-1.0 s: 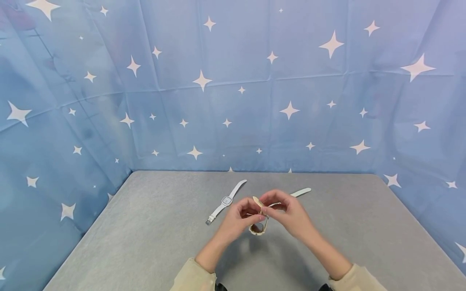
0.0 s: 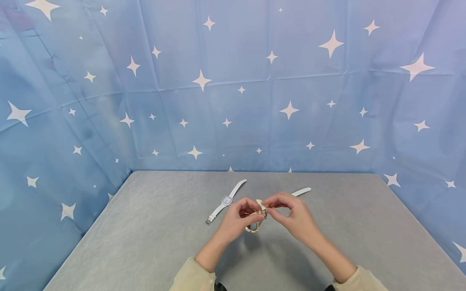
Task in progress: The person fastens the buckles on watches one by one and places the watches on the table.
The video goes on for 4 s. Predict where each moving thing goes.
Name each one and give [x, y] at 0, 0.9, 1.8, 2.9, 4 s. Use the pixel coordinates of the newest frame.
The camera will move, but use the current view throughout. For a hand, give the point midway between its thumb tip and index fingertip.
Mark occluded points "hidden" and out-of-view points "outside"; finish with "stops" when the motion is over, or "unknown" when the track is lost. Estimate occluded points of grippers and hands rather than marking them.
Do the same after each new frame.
right hand: [270, 208] [274, 213] [277, 216] [280, 217] [275, 218]

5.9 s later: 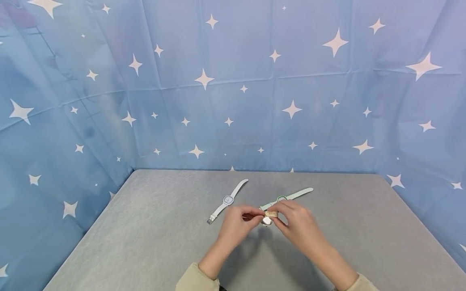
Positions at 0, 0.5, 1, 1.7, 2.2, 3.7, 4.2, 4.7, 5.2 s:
left hand: [270, 216] [269, 216] [265, 216] [259, 214] [260, 212] [266, 217] stops

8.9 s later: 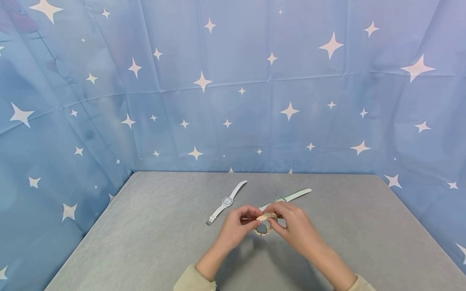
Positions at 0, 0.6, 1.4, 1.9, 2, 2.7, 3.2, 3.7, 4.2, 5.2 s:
left hand: [269, 220] [269, 219] [268, 218] [267, 217] [266, 217] [265, 216] [264, 215] [263, 215] stops

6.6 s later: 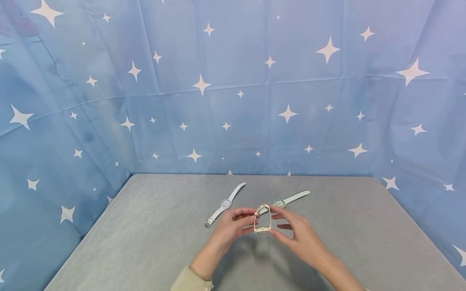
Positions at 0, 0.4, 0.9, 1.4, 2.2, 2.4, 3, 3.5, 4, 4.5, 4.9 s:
cream wristwatch: [263, 219] [263, 218] [264, 217] [264, 216] [261, 215] [259, 215] [251, 211] [245, 206] [236, 200] [229, 197] [224, 197]
left hand: [262, 215] [263, 215] [264, 216] [265, 217] [262, 215] [260, 214] [253, 211] [246, 207] [237, 201] [230, 198] [225, 198]

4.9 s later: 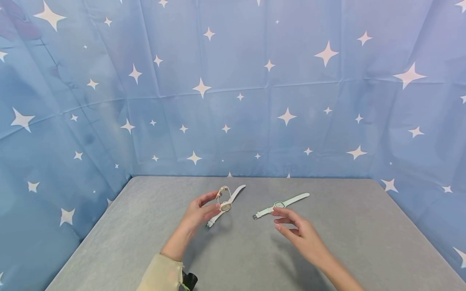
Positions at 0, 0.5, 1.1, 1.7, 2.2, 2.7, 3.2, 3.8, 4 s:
cream wristwatch: [224, 199] [220, 198] [214, 196] [209, 198] [208, 202] [207, 204] stops
left hand: [224, 200] [220, 199] [214, 197] [209, 199] [209, 202] [207, 204] [207, 206] stops

